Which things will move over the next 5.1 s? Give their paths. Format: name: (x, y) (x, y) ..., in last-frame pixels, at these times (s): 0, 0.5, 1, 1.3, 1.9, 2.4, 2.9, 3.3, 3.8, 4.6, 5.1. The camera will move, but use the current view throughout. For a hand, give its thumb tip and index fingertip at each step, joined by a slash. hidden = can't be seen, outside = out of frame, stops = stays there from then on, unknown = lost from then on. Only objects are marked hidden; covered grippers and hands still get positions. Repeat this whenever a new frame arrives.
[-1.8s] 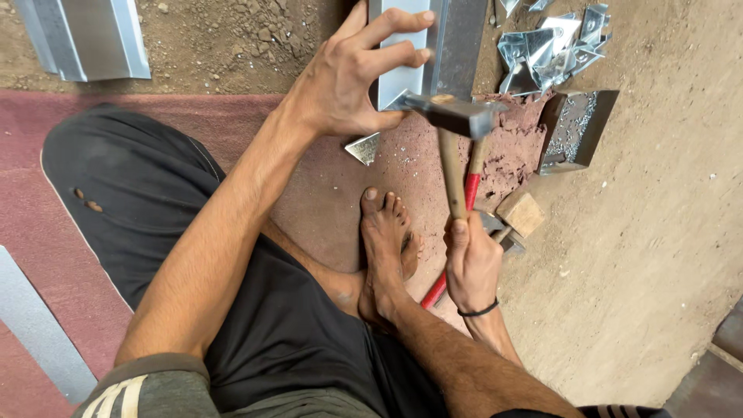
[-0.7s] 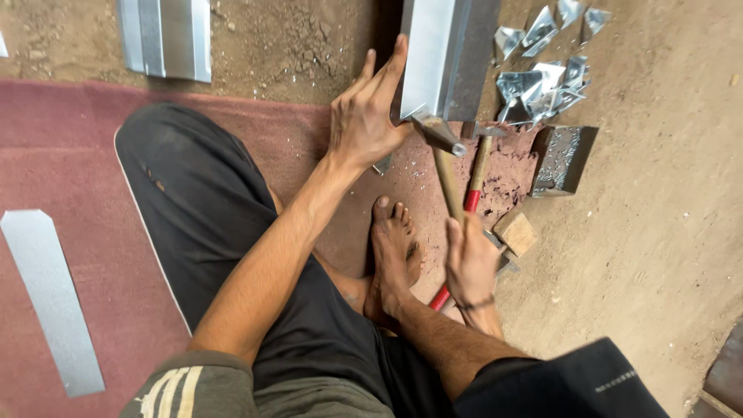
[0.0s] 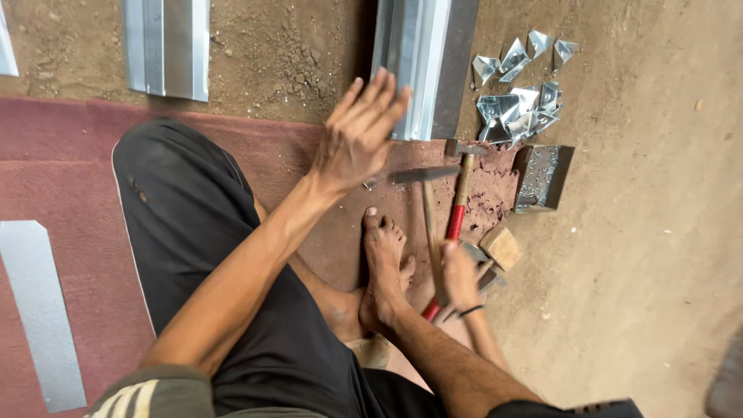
hammer with plain wooden handle: (430, 221) (442, 216) (442, 216) (442, 216) (442, 216) (442, 216) (430, 210) (493, 211) (468, 189) (473, 192) (522, 240)
long folded sheet-metal channel: (411, 64) (430, 45) (426, 52) (430, 55) (470, 85) (449, 103) (446, 74) (445, 85) (444, 94) stops
left hand: (393, 122)/(408, 78) (413, 102)/(445, 63) (413, 103)/(441, 66) (422, 105)/(445, 62) unknown
right hand: (390, 242)/(386, 240) (508, 187)/(513, 187) (460, 147)/(462, 142) (445, 142)/(451, 130) (447, 120)/(505, 73) (427, 135)/(460, 106) (423, 239)/(439, 232) (475, 254)/(458, 250) (481, 254)/(460, 251) (473, 252)/(458, 249) (494, 251)/(489, 247)

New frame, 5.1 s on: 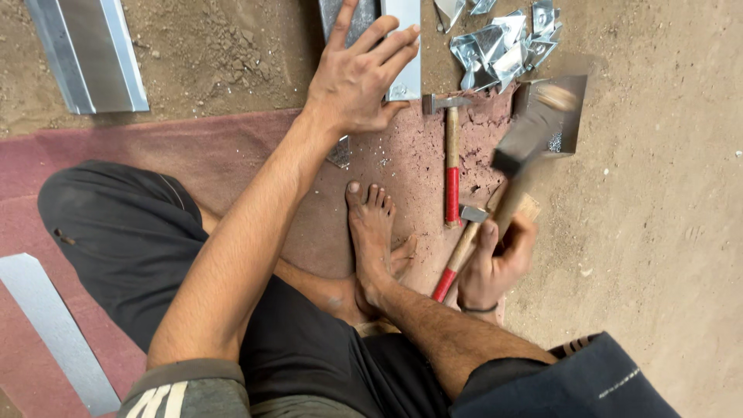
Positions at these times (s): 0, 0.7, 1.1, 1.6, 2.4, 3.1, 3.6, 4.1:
hammer with plain wooden handle: (511, 197) (657, 268) (661, 267) (440, 148) (420, 210) stops
hammer with red-taped handle: (452, 160) (452, 160) (452, 160) (452, 160) (458, 160) (429, 106) (438, 99) (465, 155)
long folded sheet-metal channel: (402, 44) (402, 37) (399, 38) (400, 31) (359, 11) (355, 15) (357, 7) outside
left hand: (399, 105)/(410, 43) (401, 106)/(409, 30) (393, 104)/(403, 20) (404, 109)/(405, 23) outside (451, 35)/outside (438, 2)/outside outside
right hand: (485, 214)/(483, 210) (533, 245)/(514, 234) (527, 244)/(504, 227) (460, 199)/(465, 203) (453, 186)/(457, 193) (449, 159)/(461, 154) (465, 120)/(489, 97) (477, 159)/(494, 141)

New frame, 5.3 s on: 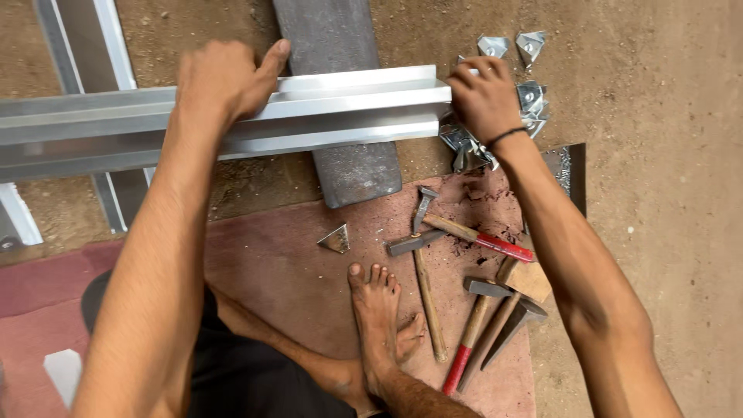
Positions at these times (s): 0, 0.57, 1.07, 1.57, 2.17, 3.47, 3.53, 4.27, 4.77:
long folded sheet-metal channel: (203, 122) (190, 121) (160, 121) (186, 114) (217, 105) (217, 105) (217, 105) (241, 113) (219, 139)
small shiny triangular metal bracket: hidden (445, 186) (385, 192) (378, 188) (360, 166) (363, 173) (375, 176) (442, 76) (418, 122)
left hand: (296, 43)/(255, 69) (295, 26)/(255, 74) (301, 36)/(271, 69) unknown
right hand: (445, 93)/(444, 81) (470, 174)/(476, 174) (408, 185)/(416, 181) (401, 183)/(408, 179) (372, 193)/(381, 149) (392, 179)/(408, 164) (409, 174)/(426, 153) (448, 89)/(449, 60) (460, 231)/(483, 209)

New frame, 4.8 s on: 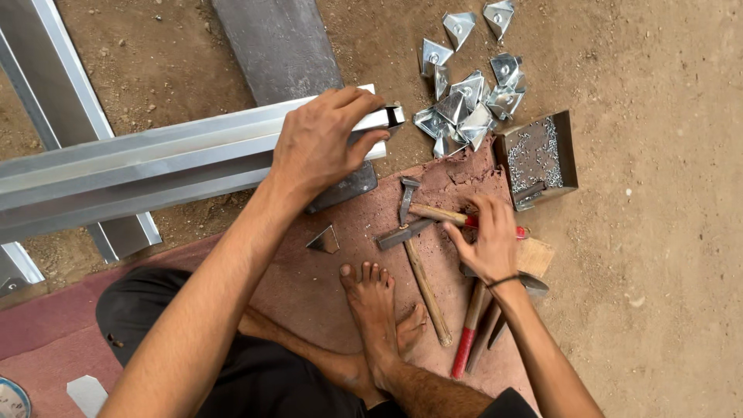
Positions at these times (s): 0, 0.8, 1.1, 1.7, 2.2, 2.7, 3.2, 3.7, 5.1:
hammer with red-taped handle: (460, 218) (494, 190) (500, 183) (444, 192) (425, 176) (420, 190) (425, 196) (429, 196) (436, 192)
long folded sheet-metal channel: (192, 160) (183, 165) (156, 166) (129, 171) (128, 172) (136, 169) (168, 158) (176, 158) (164, 159)
small shiny triangular metal bracket: (383, 117) (377, 121) (367, 123) (352, 128) (345, 125) (344, 128) (347, 120) stops
left hand: (386, 137)/(378, 105) (374, 142)/(365, 109) (371, 144)/(364, 106) (358, 146)/(349, 116) (349, 146)/(338, 119) (347, 143)/(334, 110) (359, 141)/(348, 103) stops
right hand: (449, 217)/(470, 192) (480, 218)/(470, 226) (481, 218)/(456, 232) (444, 226)/(426, 243) (431, 207)/(415, 230) (430, 227)/(419, 238) (429, 232)/(442, 197) stops

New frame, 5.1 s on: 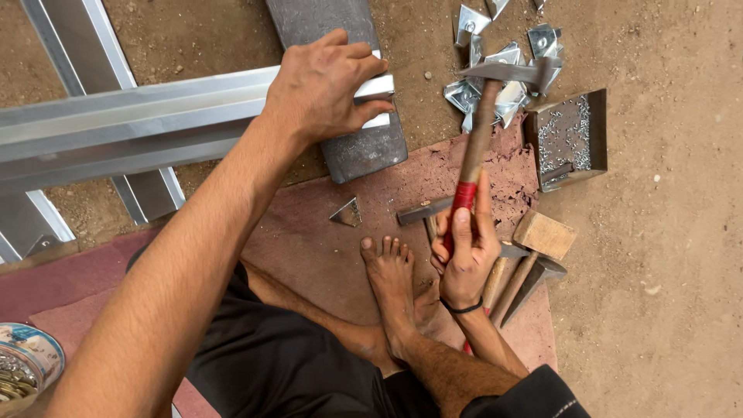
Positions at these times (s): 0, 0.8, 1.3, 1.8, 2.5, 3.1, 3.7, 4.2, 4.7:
hammer with plain wooden handle: (434, 242) (434, 242) (434, 242) (434, 242) (434, 242) (434, 242) (434, 242) (434, 242) (457, 246)
hammer with red-taped handle: (471, 165) (474, 164) (448, 152) (439, 140) (440, 144) (456, 183) stops
long folded sheet-metal channel: (192, 122) (193, 122) (187, 122) (198, 122) (187, 124) (286, 45) (349, 66) (324, 120) (334, 119)
small shiny triangular metal bracket: (376, 86) (371, 87) (371, 87) (368, 86) (376, 88) hidden hidden (346, 170) (360, 174)
left hand: (390, 113)/(377, 69) (378, 109)/(371, 72) (375, 107)/(366, 74) (372, 106)/(362, 75) (386, 110)/(359, 64) (381, 152)/(366, 111) (364, 126)/(355, 45) (346, 179)/(331, 121) (359, 185)/(358, 145)
right hand: (456, 211)/(476, 173) (458, 195)/(446, 201) (443, 178)/(437, 171) (437, 168)/(428, 161) (438, 173)/(435, 163) (544, 138)/(568, 118) (456, 173)/(464, 173) (382, 184)/(384, 175) (459, 269)/(471, 272)

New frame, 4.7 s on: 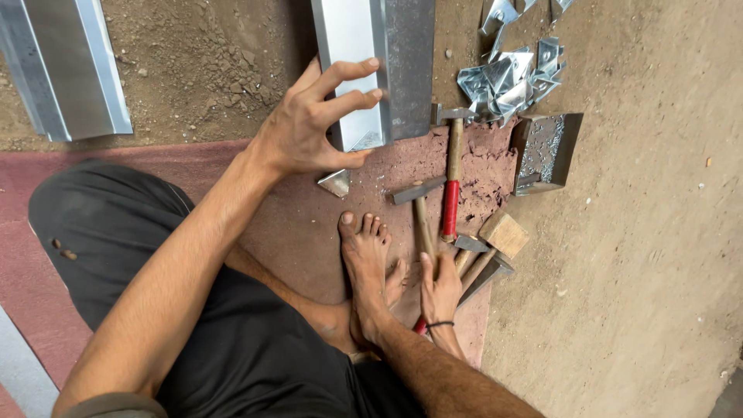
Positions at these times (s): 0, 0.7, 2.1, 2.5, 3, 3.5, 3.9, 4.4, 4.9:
hammer with plain wooden handle: (425, 235) (443, 222) (471, 244) (476, 238) (559, 218) (658, 305) (407, 218) (435, 203) (435, 203)
long folded sheet-metal channel: (352, 70) (353, 87) (353, 84) (351, 53) (349, 45) (346, 24) outside (401, 17) (401, 17)
left hand: (360, 152)/(375, 106) (366, 147)/(378, 108) (360, 147)/(376, 112) (356, 145)/(374, 107) (355, 147)/(373, 102) (356, 145)/(371, 103) (354, 138)/(373, 108) (356, 126)/(388, 58) (309, 189)/(297, 165)
right hand: (425, 257)/(433, 261) (451, 268)/(437, 266) (453, 254)/(444, 252) (469, 249)/(469, 243) (486, 234)/(470, 246) (553, 247)/(535, 231) (431, 229)/(430, 227) (506, 171)/(513, 169) (458, 156)/(460, 146)

